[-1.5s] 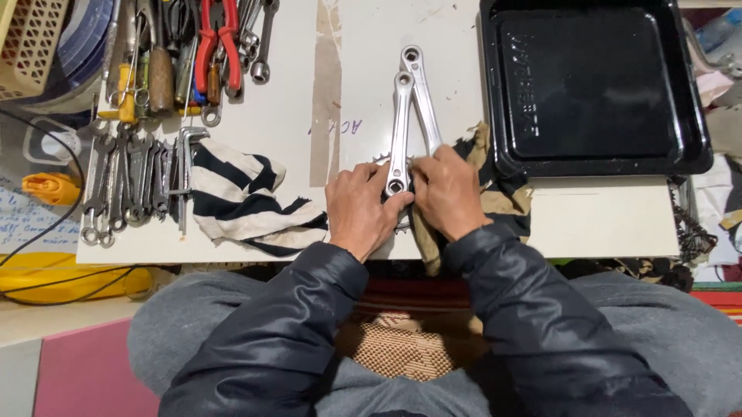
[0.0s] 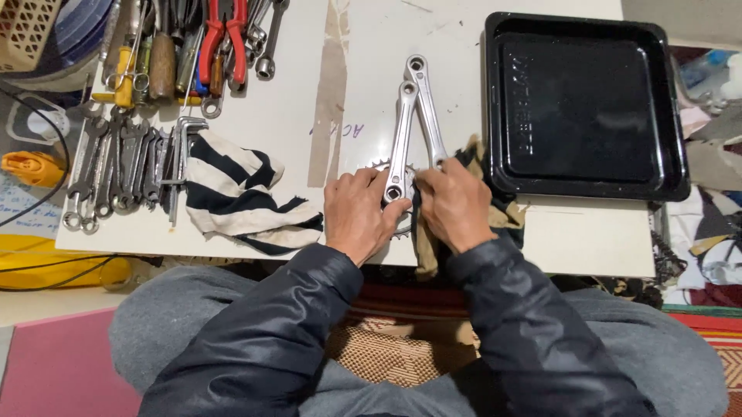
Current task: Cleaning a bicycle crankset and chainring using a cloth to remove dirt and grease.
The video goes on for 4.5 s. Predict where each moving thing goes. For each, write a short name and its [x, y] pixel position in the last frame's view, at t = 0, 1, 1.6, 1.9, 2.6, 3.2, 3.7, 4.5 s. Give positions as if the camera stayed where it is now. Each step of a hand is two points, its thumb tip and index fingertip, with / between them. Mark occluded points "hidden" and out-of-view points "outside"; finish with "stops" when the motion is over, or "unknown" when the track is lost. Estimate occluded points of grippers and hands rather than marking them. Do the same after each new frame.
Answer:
tan and black rag: [493, 206] [498, 220] [452, 236] [496, 240] [492, 248] [492, 246] [488, 250] [415, 239]
left hand: [407, 202]/[388, 173] [409, 198]/[388, 176] [390, 210]/[410, 183] [400, 213]/[400, 184] [396, 212]/[406, 186] [396, 210]/[404, 185] [396, 205]/[399, 182] [400, 208]/[400, 178]
right hand: [423, 179]/[418, 182] [427, 191]/[424, 192] [447, 221]/[454, 201] [429, 194]/[433, 183] [424, 217]/[425, 209] [425, 201]/[427, 193] [424, 197]/[425, 189] [427, 192]/[431, 179]

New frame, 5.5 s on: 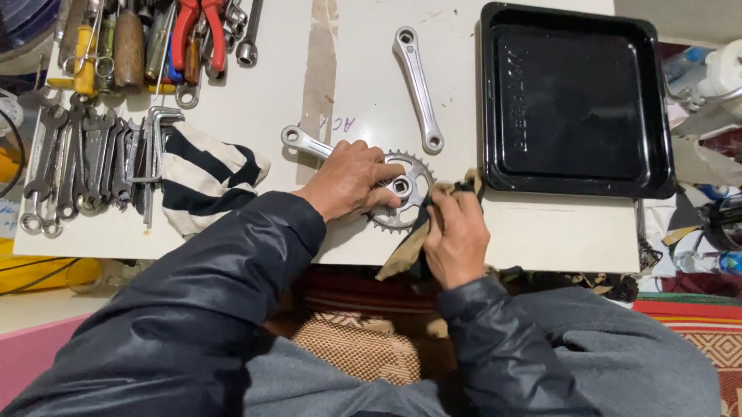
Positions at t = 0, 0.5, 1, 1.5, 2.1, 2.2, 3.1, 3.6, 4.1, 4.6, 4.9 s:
silver crank arm with toothed chainring: [398, 185] [399, 184] [398, 184] [402, 181] [397, 167] [398, 168] [398, 168] [398, 167] [398, 173] [387, 166] [376, 171]
tan and black rag: [417, 237] [417, 237] [414, 229] [418, 224] [413, 222] [409, 225] [408, 216] [432, 239] [451, 250] [484, 205] [462, 216]
left hand: [399, 205]/[404, 172] [400, 204]/[405, 168] [400, 203]/[403, 168] [405, 201]/[405, 166] [403, 182]/[397, 156] [404, 183]/[397, 157] [402, 184]/[397, 157] [406, 182]/[396, 159] [393, 151]/[393, 185] [350, 148]/[375, 189] [334, 136]/[369, 187]
right hand: [429, 205]/[433, 197] [428, 200]/[427, 193] [425, 181]/[426, 174] [426, 165]/[434, 139] [427, 172]/[421, 152] [424, 190]/[420, 173] [429, 154]/[439, 150] [443, 221]/[456, 205] [482, 220]/[493, 207] [527, 168]/[544, 145] [417, 233]/[434, 201]

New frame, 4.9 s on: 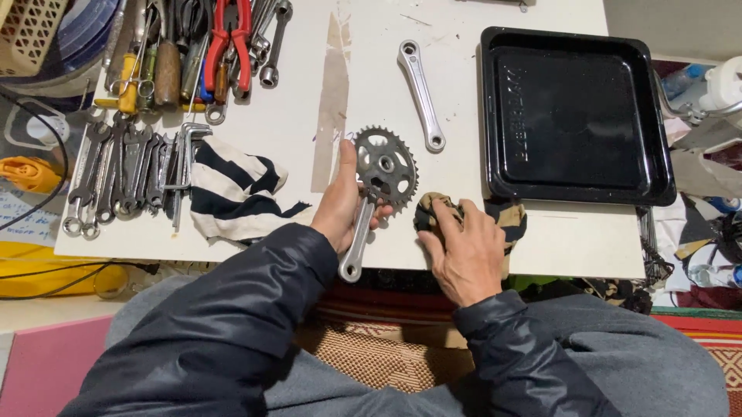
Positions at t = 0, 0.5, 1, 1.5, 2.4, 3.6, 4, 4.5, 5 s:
tan and black rag: [464, 215] [396, 197] [393, 203] [394, 200] [392, 205] [390, 209] [380, 192] [392, 203] [386, 174]
left hand: [345, 138]/[377, 187] [382, 170]/[376, 194] [378, 171]/[382, 200] [378, 173]/[379, 194] [383, 176]/[381, 196] [361, 153]/[376, 198] [360, 158]/[376, 201] [387, 182]/[384, 222] [380, 184]/[379, 209]
right hand: [421, 232]/[437, 202] [397, 187]/[406, 174] [395, 187]/[400, 178] [399, 182]/[404, 174] [395, 195]/[400, 185] [391, 197]/[390, 188] [379, 174]/[379, 163] [396, 188]/[394, 179] [386, 170]/[391, 162]

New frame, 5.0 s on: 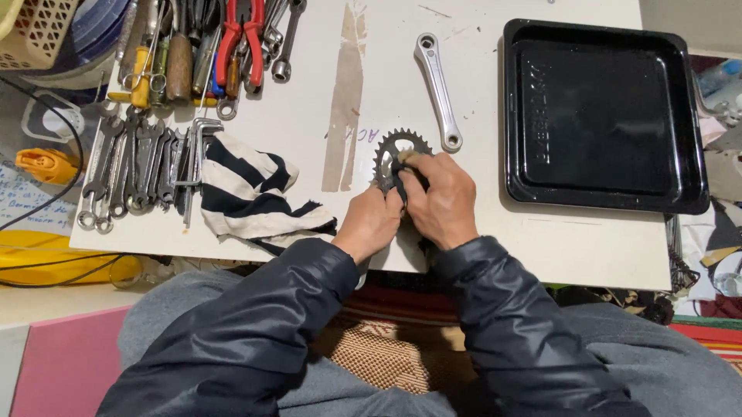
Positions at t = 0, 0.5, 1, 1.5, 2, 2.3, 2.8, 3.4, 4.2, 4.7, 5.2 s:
silver crank arm with toothed chainring: [390, 168] [391, 166] [392, 169] [399, 171] [406, 174] [405, 174] [404, 173] [405, 172] [390, 169] stops
tan and black rag: [401, 176] [401, 174] [409, 182] [415, 183] [420, 203] [420, 203] [423, 194] [423, 196] [398, 157] [399, 168] [405, 174]
left hand: [394, 185]/[392, 210] [393, 185]/[393, 204] [395, 184]/[393, 207] [401, 187]/[393, 209] [402, 185]/[394, 208] [404, 185]/[392, 207] [405, 186]/[392, 208] [403, 186]/[393, 211] [399, 186]/[390, 207] [402, 199]/[390, 209] [402, 187]/[392, 205]
right hand: [401, 172]/[406, 164] [399, 169]/[403, 159] [408, 166]/[411, 155] [422, 161]/[422, 149] [424, 182]/[426, 172] [423, 178]/[424, 167] [425, 162]/[425, 155] [428, 171]/[424, 168] [399, 159]/[394, 148] [406, 164]/[401, 156] [410, 166]/[409, 157]

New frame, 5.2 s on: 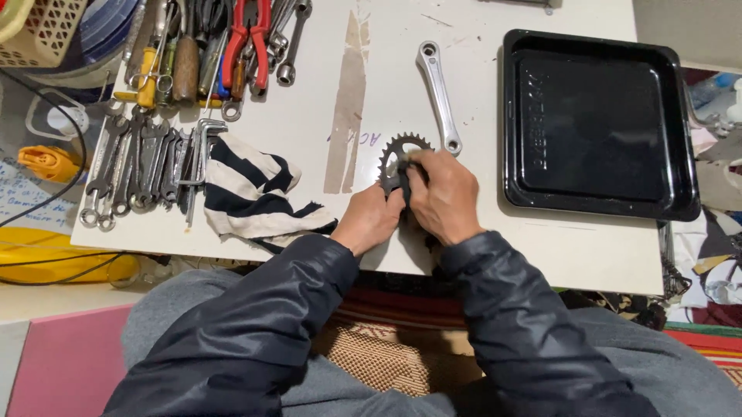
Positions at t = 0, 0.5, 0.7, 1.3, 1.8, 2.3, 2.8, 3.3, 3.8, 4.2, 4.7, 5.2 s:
silver crank arm with toothed chainring: [392, 171] [392, 172] [390, 170] [407, 172] [407, 171] [405, 173] [409, 176] [407, 175] [408, 177] [401, 174] [403, 174] [407, 176]
tan and black rag: [406, 176] [406, 179] [400, 160] [414, 213] [416, 199] [410, 210] [416, 225] [412, 215] [431, 213] [417, 189] [416, 190] [439, 158]
right hand: [411, 169]/[410, 160] [414, 169]/[406, 161] [404, 154]/[396, 143] [418, 188]/[417, 180] [415, 194]/[410, 184] [413, 202]/[406, 194] [421, 216]/[418, 205] [419, 192]/[420, 185] [438, 188]/[439, 180] [423, 163]/[423, 151] [422, 162]/[423, 150] [436, 162]/[431, 157]

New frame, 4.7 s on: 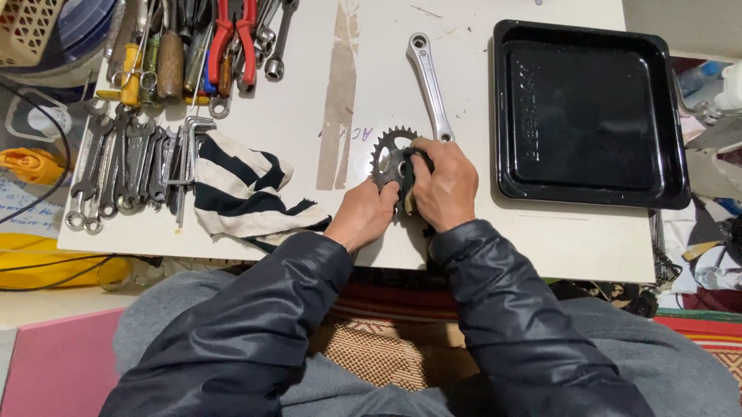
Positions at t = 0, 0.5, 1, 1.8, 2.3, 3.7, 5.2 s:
tan and black rag: [409, 185] [431, 153] [426, 192] [425, 193] [427, 201] [400, 226] [418, 231]
left hand: [395, 181]/[385, 202] [396, 182]/[384, 205] [395, 183]/[386, 204] [394, 184]/[386, 208] [394, 183]/[387, 208] [393, 183]/[386, 203] [401, 214]/[379, 189]
right hand: [414, 157]/[415, 145] [429, 157]/[424, 152] [431, 165]/[433, 157] [433, 165]/[435, 158] [431, 176]/[430, 166] [407, 210]/[403, 204] [421, 210]/[420, 200]

